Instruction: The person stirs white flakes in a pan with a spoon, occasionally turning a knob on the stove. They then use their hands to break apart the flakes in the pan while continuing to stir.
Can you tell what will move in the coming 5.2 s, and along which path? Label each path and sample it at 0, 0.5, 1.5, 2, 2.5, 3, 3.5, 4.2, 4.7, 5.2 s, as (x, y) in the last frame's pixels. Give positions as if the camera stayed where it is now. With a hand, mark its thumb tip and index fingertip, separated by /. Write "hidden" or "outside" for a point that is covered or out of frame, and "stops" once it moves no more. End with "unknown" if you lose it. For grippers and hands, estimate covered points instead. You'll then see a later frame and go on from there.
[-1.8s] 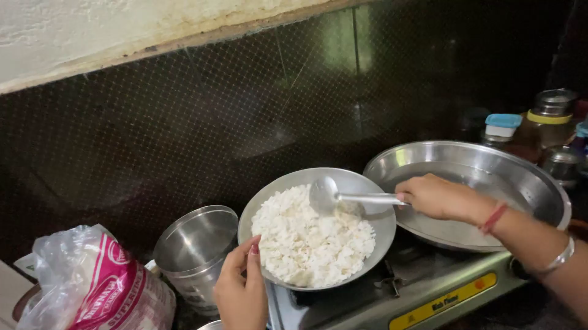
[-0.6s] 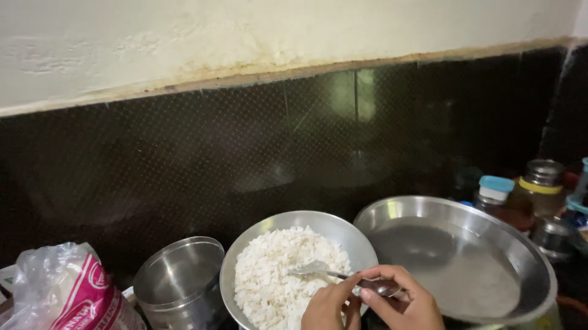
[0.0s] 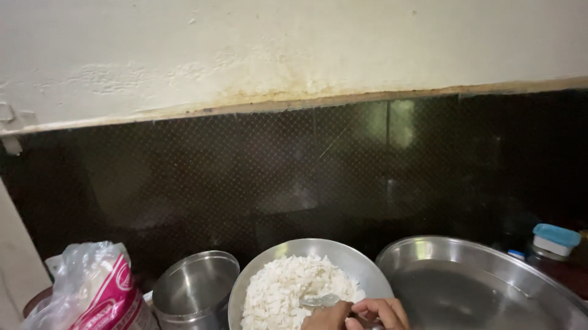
perforated steel spoon: (333, 305) (283, 282) (272, 285) (301, 252) (357, 237) (364, 224) (378, 242) (357, 270) (394, 263) (335, 284)
left hand: (352, 311)/(348, 306) (270, 273)/(268, 274) (286, 322)/(284, 305) outside/(266, 322) (246, 314)/(246, 294) (258, 305)/(255, 288) (259, 307)/(255, 292) (262, 310)/(261, 297) (271, 311)/(270, 299) (267, 315)/(265, 302)
right hand: (347, 315)/(358, 308) (374, 316)/(372, 301) (294, 287)/(274, 297) (329, 271)/(327, 264) (368, 238)/(380, 236) (387, 218)/(389, 216) (405, 235)/(395, 228) (393, 267)/(407, 278) (435, 263)/(432, 254) (378, 284)/(380, 287)

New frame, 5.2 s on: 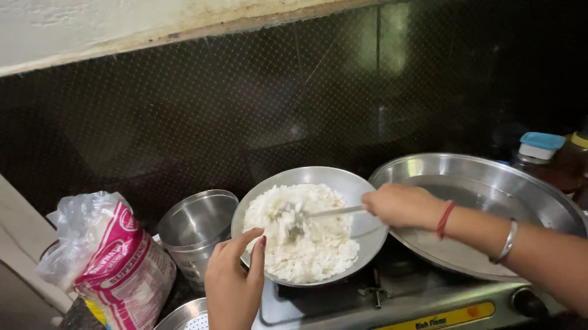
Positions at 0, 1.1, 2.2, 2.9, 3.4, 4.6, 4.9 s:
perforated steel spoon: (329, 213) (361, 207) (354, 152) (296, 184) (352, 169) (371, 177) (350, 204)
left hand: (263, 242)/(260, 232) (250, 240)/(249, 227) (246, 241)/(244, 231) (243, 243)/(243, 232) (247, 246)/(248, 237) stops
right hand: (370, 208)/(373, 211) (382, 211)/(378, 206) (387, 143)/(374, 140) (317, 154)/(308, 164) (387, 132)/(366, 146) (409, 164)/(387, 157) (372, 203)/(362, 196)

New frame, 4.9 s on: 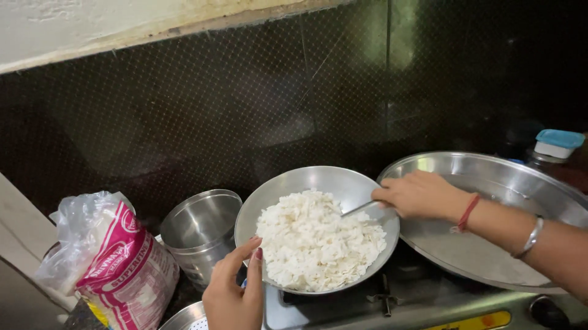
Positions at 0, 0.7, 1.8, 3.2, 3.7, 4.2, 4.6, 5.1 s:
perforated steel spoon: (362, 207) (391, 185) (361, 205) (371, 247) (391, 241) (348, 238) (354, 242) (395, 211)
left hand: (259, 253)/(257, 242) (262, 253)/(259, 241) (253, 258)/(251, 246) (284, 252)/(282, 240) (291, 252)/(287, 239) (289, 254)/(284, 242) (284, 255)/(282, 237) (280, 257)/(278, 245)
right hand: (385, 207)/(375, 199) (431, 173)/(425, 165) (405, 210)/(412, 216) (418, 246)/(406, 242) (431, 216)/(420, 229) (377, 254)/(362, 241) (403, 256)/(389, 253) (418, 226)/(412, 213)

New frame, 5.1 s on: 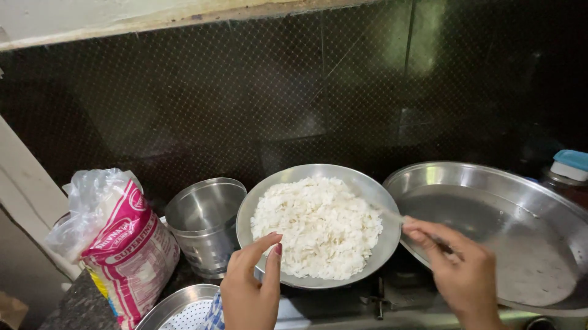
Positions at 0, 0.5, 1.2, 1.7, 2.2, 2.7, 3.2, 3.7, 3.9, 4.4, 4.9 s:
perforated steel spoon: (395, 216) (368, 233) (374, 225) (347, 223) (358, 244) (352, 238) (340, 231) (393, 208) (410, 206) (393, 203) (397, 195)
right hand: (416, 233)/(412, 220) (412, 251)/(401, 245) (420, 244)/(410, 239) (386, 240)/(376, 234) (407, 279)/(387, 267) (382, 273)/(368, 262) (371, 256)/(359, 247) (438, 216)/(431, 209) (453, 211)/(461, 203) (436, 217)/(430, 215) (456, 194)/(418, 175)

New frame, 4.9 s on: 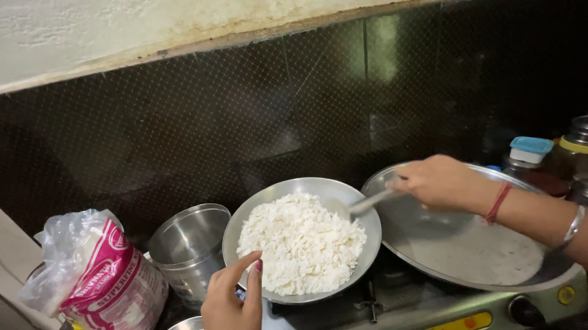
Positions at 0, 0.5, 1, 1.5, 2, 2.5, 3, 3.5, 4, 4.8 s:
perforated steel spoon: (369, 201) (334, 215) (380, 192) (339, 240) (353, 213) (320, 267) (357, 231) (342, 231) (349, 228) (325, 229)
left hand: (261, 264)/(256, 252) (251, 268)/(249, 258) (264, 262)/(262, 251) (260, 270)/(257, 255) (247, 268)/(245, 254) (237, 261)/(238, 248) (234, 266)/(234, 253) (240, 267)/(241, 256) (244, 268)/(243, 257) (249, 267)/(247, 255)
right hand: (421, 193)/(385, 179) (384, 210)/(378, 210) (419, 187)/(413, 176) (371, 240)/(368, 232) (396, 217)/(398, 229) (370, 265)/(360, 266) (377, 237)/(375, 234) (392, 241)/(387, 230) (404, 241)/(397, 236) (376, 241)/(373, 236)

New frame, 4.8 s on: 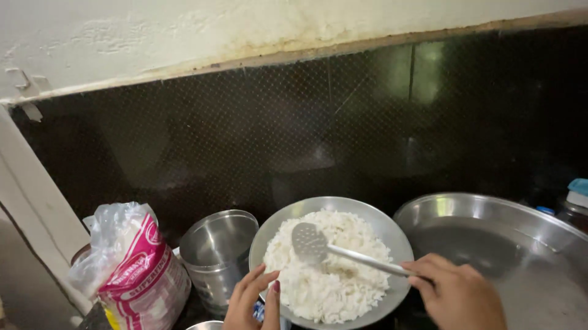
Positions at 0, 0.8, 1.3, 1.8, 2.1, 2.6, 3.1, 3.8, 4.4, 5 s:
perforated steel spoon: (356, 258) (328, 241) (315, 214) (364, 231) (351, 194) (372, 237) (333, 244) (379, 219) (340, 269) (349, 283)
left hand: (275, 285)/(274, 273) (251, 275)/(253, 261) (233, 278)/(234, 267) (229, 281)/(230, 268) (234, 284)/(234, 272) (238, 285)/(237, 277) (232, 289)/(233, 279) (240, 289)/(242, 278) (253, 298)/(255, 284) outside/(344, 328)
right hand: (412, 280)/(407, 273) (373, 265)/(368, 256) (342, 212)/(339, 207) (425, 247)/(411, 235) (399, 198)/(387, 193) (390, 241)/(389, 231) (371, 245)/(384, 253) (424, 229)/(406, 206) (375, 280)/(386, 279) (396, 323)/(402, 329)

